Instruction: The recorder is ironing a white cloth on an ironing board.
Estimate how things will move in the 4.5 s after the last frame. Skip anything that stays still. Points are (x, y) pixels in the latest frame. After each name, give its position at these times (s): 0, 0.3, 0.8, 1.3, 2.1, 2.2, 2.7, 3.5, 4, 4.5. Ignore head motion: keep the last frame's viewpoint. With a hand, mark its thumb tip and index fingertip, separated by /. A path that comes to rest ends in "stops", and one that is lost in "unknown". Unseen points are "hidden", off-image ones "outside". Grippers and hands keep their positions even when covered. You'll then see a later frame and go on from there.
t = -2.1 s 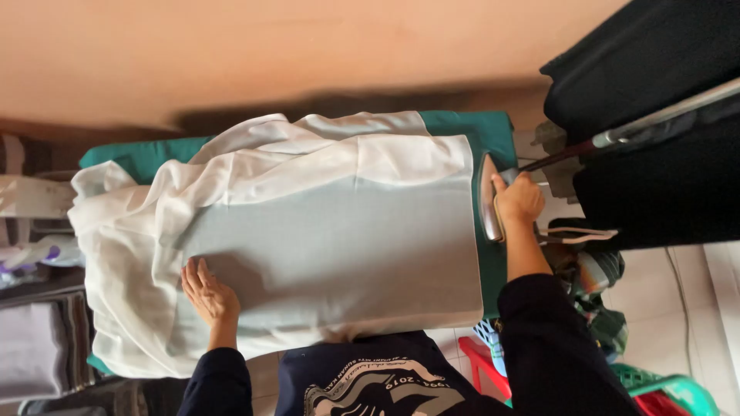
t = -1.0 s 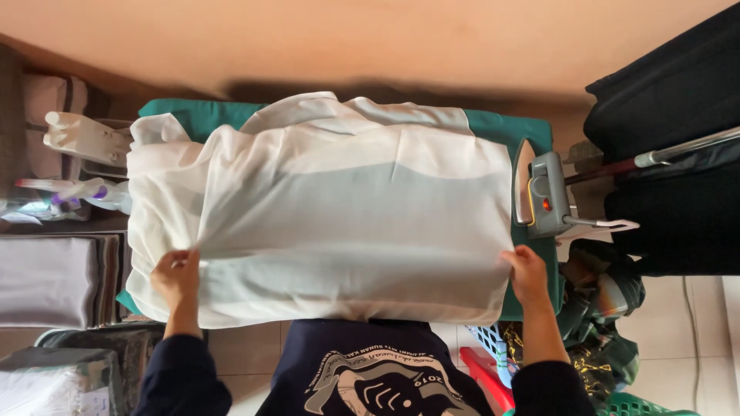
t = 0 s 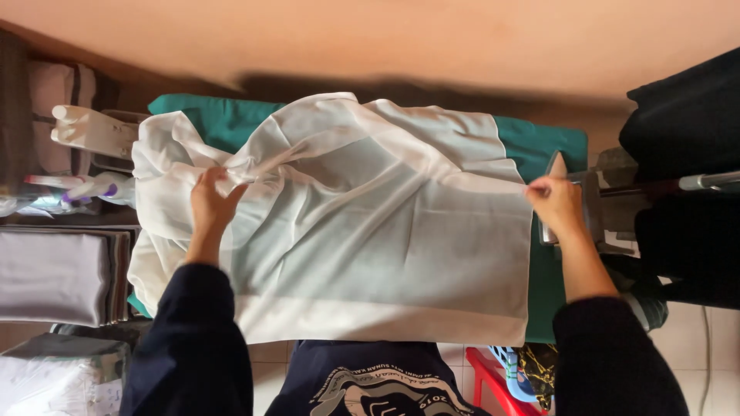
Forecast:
white cloth: (333, 225) (332, 206) (343, 179) (332, 187) (310, 194) stops
grey electric iron: (575, 203) (575, 203) (575, 203) (575, 203) (537, 183) (521, 199) (497, 197) (427, 197) (399, 243) (402, 149)
left hand: (245, 186)/(224, 172) (278, 153)/(246, 125) (238, 63)/(236, 57) (265, 95)/(253, 56) (472, 293)/(494, 277) (458, 261)/(472, 238) (354, 171)/(352, 145) (352, 254)/(350, 233) (323, 250)/(317, 230) (226, 204)/(214, 186)
right hand: (526, 189)/(532, 186) (508, 151)/(519, 137) (554, 89)/(561, 87) (537, 118)/(558, 91) (552, 161)/(570, 165) (535, 182)/(557, 189) (491, 177)/(520, 181) (407, 197)/(432, 187) (375, 255)/(394, 234) (373, 137)/(401, 134)

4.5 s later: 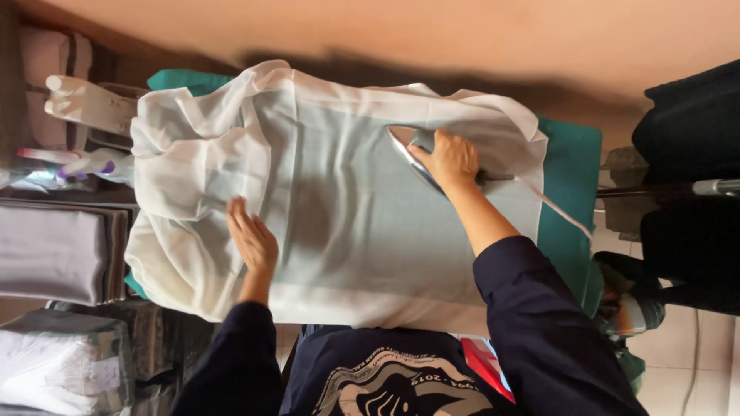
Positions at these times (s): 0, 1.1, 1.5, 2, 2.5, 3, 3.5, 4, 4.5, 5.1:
white cloth: (330, 202) (343, 204) (344, 209) (341, 210) stops
grey electric iron: (430, 159) (374, 179) (343, 259) (291, 158) (303, 262) (255, 180) (303, 217) (265, 234) (300, 167) (349, 254)
left hand: (252, 215)/(241, 196) (233, 196)/(230, 174) (189, 207)/(184, 181) (211, 246)/(187, 215) (198, 248)/(183, 222) (196, 250)/(180, 226) (196, 248)/(179, 225) (195, 249)/(174, 228) (197, 247)/(168, 230) (303, 217)/(288, 190)
right hand: (408, 153)/(437, 150) (363, 179)/(392, 171) (333, 287)/(348, 267) (285, 158)/(316, 148) (301, 287)/(312, 264) (250, 181)/(278, 167) (302, 237)/(328, 219) (255, 252)/(276, 228) (295, 165)/(322, 153) (333, 270)/(358, 255)

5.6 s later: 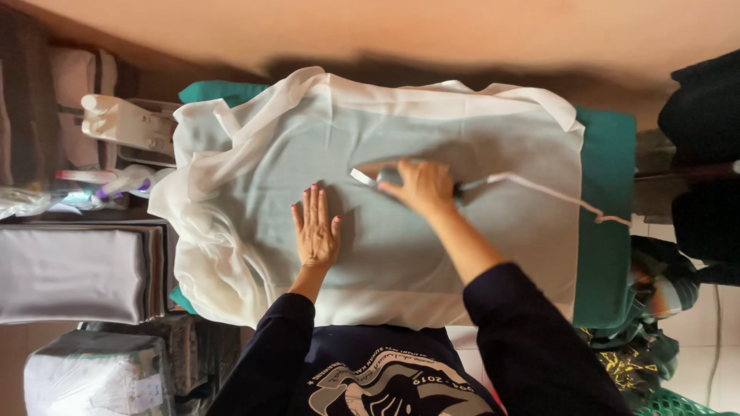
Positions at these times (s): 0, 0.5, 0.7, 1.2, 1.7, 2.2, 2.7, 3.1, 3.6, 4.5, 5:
grey electric iron: (401, 183) (481, 224) (488, 164) (476, 259) (517, 169) (533, 244) (559, 197) (550, 254) (519, 199) (422, 221) (339, 227)
left hand: (339, 215)/(320, 189) (378, 222)/(358, 195) (379, 222)/(359, 194) (375, 220)/(354, 194) (376, 221)/(355, 194) (371, 222)/(351, 195) (370, 222)/(349, 196) (369, 220)/(349, 195) (363, 223)/(343, 196) (330, 236)/(314, 215) (266, 269)/(250, 248)
right hand: (379, 186)/(403, 172) (456, 228)/(479, 216) (467, 164)/(492, 153) (457, 274)/(473, 258) (494, 173)/(518, 160) (509, 254)/(534, 248) (540, 208)/(558, 190) (532, 268)/(551, 258) (495, 203)/(516, 190) (400, 230)/(422, 214) (322, 249)/(338, 225)

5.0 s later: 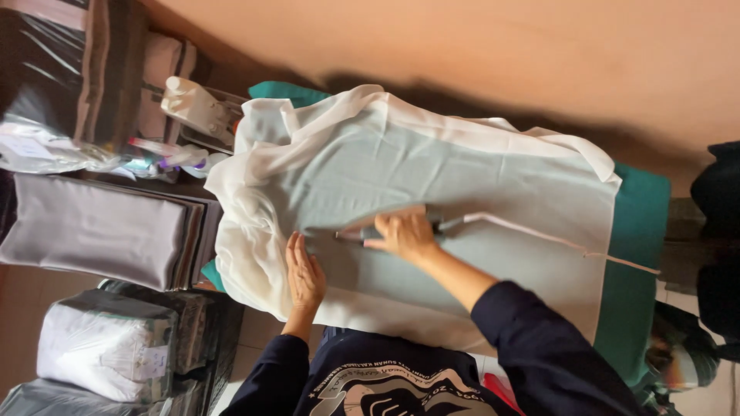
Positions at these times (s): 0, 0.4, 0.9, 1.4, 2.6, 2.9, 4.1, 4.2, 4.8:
grey electric iron: (387, 229) (381, 186) (455, 215) (447, 265) (637, 230) (652, 229) (634, 233) stops
left hand: (309, 257)/(300, 233) (306, 249)/(295, 225) (358, 226)/(344, 195) (356, 221)/(343, 192) (344, 228)/(327, 209) (326, 219)/(318, 201) (291, 258)/(290, 256) (285, 272)/(285, 269) (273, 296)/(276, 290)
right hand: (367, 246)/(387, 227) (357, 188)/(384, 179) (437, 211)/(466, 206) (417, 269)/(441, 260) (640, 206)/(661, 222) (657, 229)/(682, 227) (587, 343)/(589, 335) (582, 352)/(582, 345) (559, 372)/(555, 365)

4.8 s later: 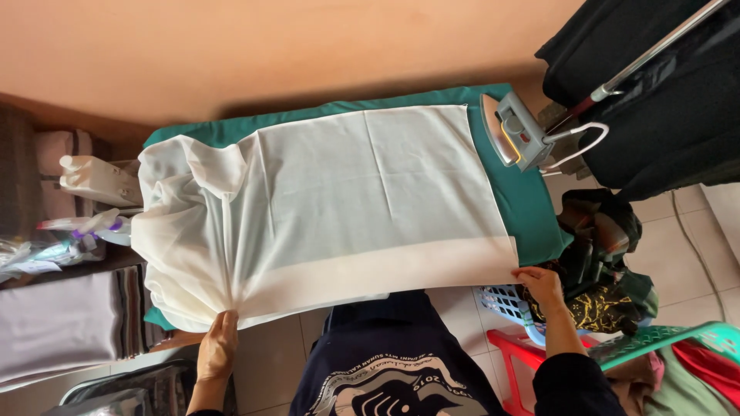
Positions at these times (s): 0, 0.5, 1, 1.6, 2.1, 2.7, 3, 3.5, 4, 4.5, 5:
white cloth: (318, 214) (325, 216) (326, 218) (326, 217) (335, 209) stops
grey electric iron: (515, 132) (515, 132) (515, 132) (515, 132) (515, 132) (515, 132) (501, 140) (482, 213) (449, 154) (456, 231) (386, 174)
left hand: (233, 323)/(234, 316) (332, 259)/(327, 254) (431, 243)/(426, 219) (429, 238)/(422, 216) (427, 241)/(421, 218) (428, 241)/(421, 218) (424, 243)/(418, 219) (399, 237)/(395, 222) (397, 241)/(394, 225) (369, 255)/(361, 247) (365, 262)/(356, 254)
right hand: (519, 273)/(515, 270) (490, 180)/(489, 177) (459, 113)/(466, 100) (455, 185)/(455, 183) (454, 90)/(450, 81) (450, 80)/(450, 76) (491, 110)/(510, 105) (472, 209)/(492, 198) (438, 140)/(460, 136) (450, 239)/(463, 222) (371, 167)/(388, 160)

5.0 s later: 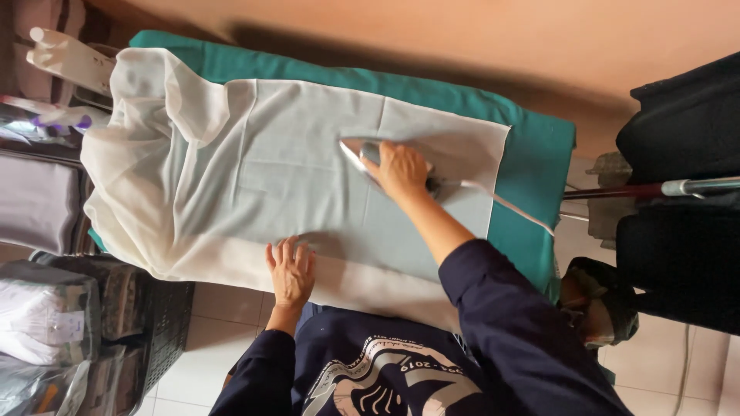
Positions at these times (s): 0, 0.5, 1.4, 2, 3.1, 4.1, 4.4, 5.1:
white cloth: (291, 191) (291, 191) (291, 188) (261, 175) (254, 183) (286, 184) stops
grey electric iron: (382, 165) (400, 204) (312, 219) (280, 155) (247, 157) (283, 104) (280, 112) (278, 93)
left hand: (312, 254)/(305, 242) (300, 247)/(285, 225) (212, 116)/(203, 70) (134, 104)/(130, 97) (172, 218)/(164, 204) (269, 196)/(249, 162) (259, 190)/(238, 161) (246, 194)/(216, 163)
right hand: (360, 158)/(385, 157) (377, 212)/(403, 202) (282, 234)/(298, 219) (249, 168)/(270, 148) (211, 158)/(238, 146) (251, 92)/(282, 86) (248, 98)/(278, 92) (249, 79)/(281, 74)

